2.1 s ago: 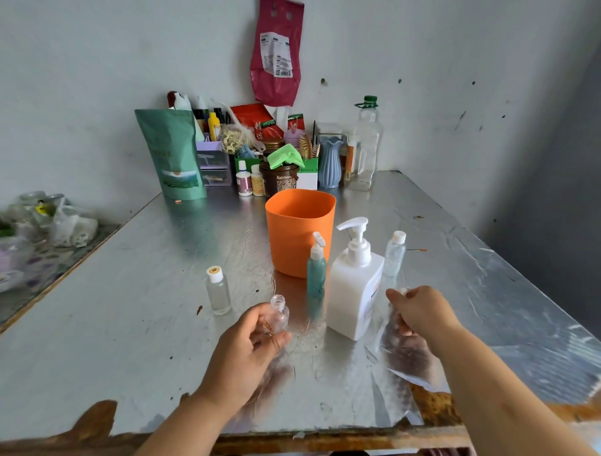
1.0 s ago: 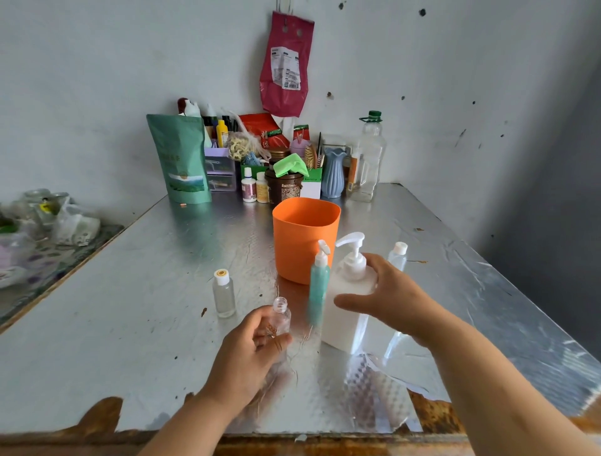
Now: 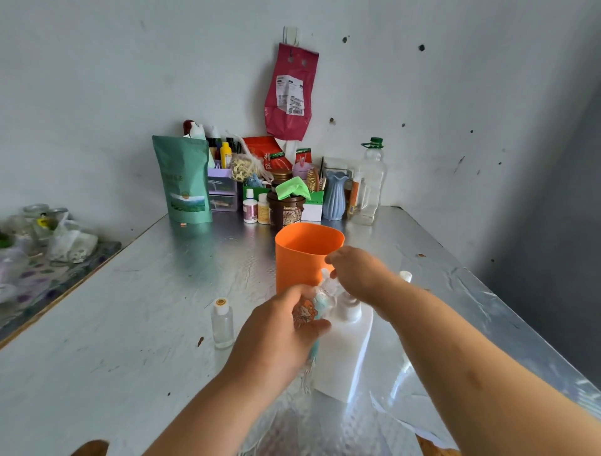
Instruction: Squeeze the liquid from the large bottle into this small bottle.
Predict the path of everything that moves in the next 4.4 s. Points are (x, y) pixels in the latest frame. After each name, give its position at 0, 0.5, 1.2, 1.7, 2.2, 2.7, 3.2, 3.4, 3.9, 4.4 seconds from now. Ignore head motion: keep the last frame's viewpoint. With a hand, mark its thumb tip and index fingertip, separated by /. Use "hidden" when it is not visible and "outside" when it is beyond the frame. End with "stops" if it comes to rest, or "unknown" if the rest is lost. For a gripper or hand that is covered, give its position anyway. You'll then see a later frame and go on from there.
left hand: (330, 319)/(321, 290) (328, 324)/(322, 296) (326, 328)/(321, 297) (322, 327)/(320, 297) (321, 328)/(319, 300) (322, 325)/(320, 297) (322, 329)/(320, 302) (320, 325)/(318, 297) stops
right hand: (339, 263)/(332, 269) (339, 262)/(335, 269) (341, 271)/(330, 270) (342, 264)/(339, 268) (341, 265)/(335, 270) (343, 266)/(339, 271) (344, 256)/(337, 266) (343, 261)/(338, 268) (354, 264)/(338, 274) (342, 266)/(337, 270)

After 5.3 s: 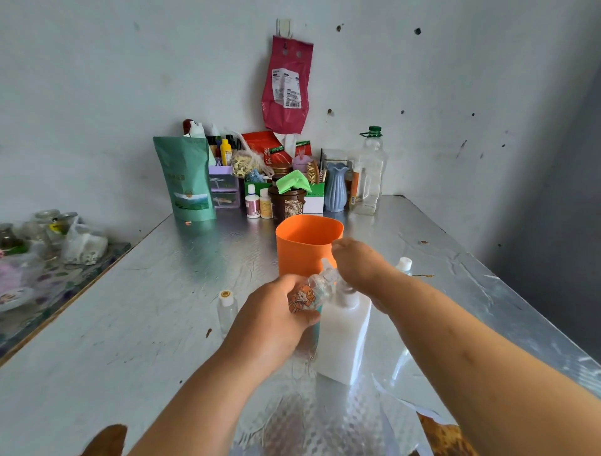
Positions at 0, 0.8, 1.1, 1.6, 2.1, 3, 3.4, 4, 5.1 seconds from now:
right hand: (342, 255)/(338, 259) (343, 255)/(336, 257) (337, 258)/(332, 256) (344, 253)/(338, 259) (344, 258)/(327, 250) (341, 260)/(326, 247) (341, 250)/(336, 257) (342, 260)/(329, 254) (340, 253)/(333, 258)

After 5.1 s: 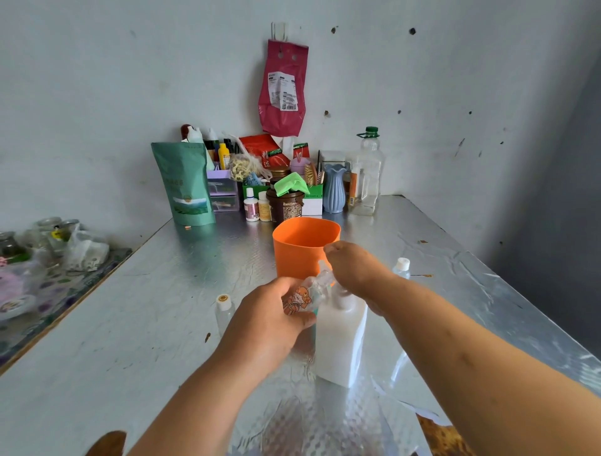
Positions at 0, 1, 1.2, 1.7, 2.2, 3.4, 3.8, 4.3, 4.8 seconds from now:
left hand: (319, 312)/(319, 292) (319, 311)/(317, 288) (321, 311)/(318, 288) (319, 317)/(317, 287) (311, 324)/(311, 293) (315, 319)/(313, 294) (314, 320)/(312, 297) (315, 318)/(314, 298) (317, 316)/(312, 298)
right hand: (336, 255)/(330, 260) (327, 245)/(327, 258) (326, 244)/(326, 257) (334, 265)/(329, 269) (333, 254)/(329, 259) (333, 256)/(329, 264) (334, 251)/(330, 258) (335, 255)/(332, 262) (333, 250)/(330, 257)

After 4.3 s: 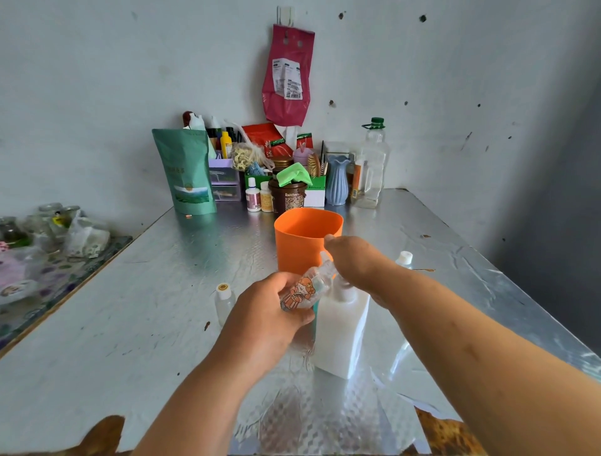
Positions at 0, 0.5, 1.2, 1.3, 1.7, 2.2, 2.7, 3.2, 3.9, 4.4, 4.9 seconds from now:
left hand: (316, 309)/(316, 289) (318, 307)/(314, 288) (306, 319)/(312, 288) (307, 320)/(313, 290) (311, 311)/(314, 287) (315, 316)/(316, 295) (317, 310)/(315, 287) (317, 315)/(316, 294) (315, 308)/(314, 284) (315, 310)/(314, 287) (310, 315)/(312, 284)

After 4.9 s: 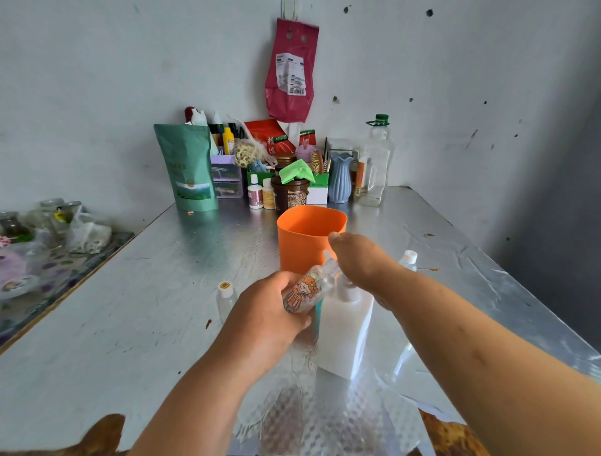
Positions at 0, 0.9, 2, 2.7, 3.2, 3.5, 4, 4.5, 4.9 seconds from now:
right hand: (341, 243)/(335, 249) (342, 246)/(336, 249) (345, 246)/(338, 249) (340, 236)/(335, 247) (346, 244)/(331, 257) (343, 239)/(338, 241) (350, 252)/(339, 259) (337, 237)/(337, 248) (340, 248)/(336, 251)

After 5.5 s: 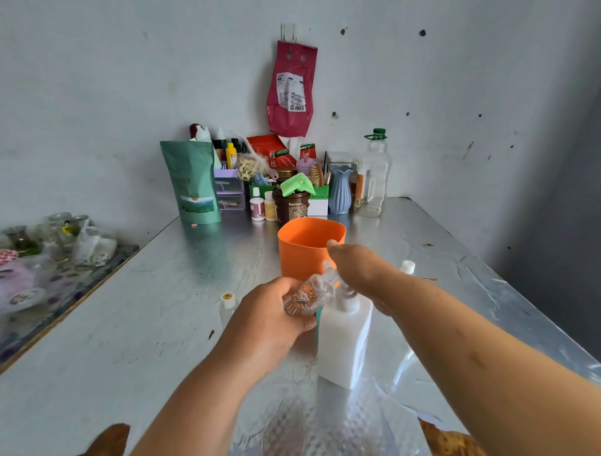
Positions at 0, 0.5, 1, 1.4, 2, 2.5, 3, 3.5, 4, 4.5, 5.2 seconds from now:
right hand: (334, 252)/(332, 261) (340, 262)/(336, 268) (336, 250)/(334, 259) (344, 262)/(331, 269) (336, 251)/(333, 260) (340, 256)/(334, 258) (336, 249)/(334, 259) (339, 259)/(334, 264) (336, 249)/(334, 258) (346, 258)/(333, 265) (339, 256)/(335, 263)

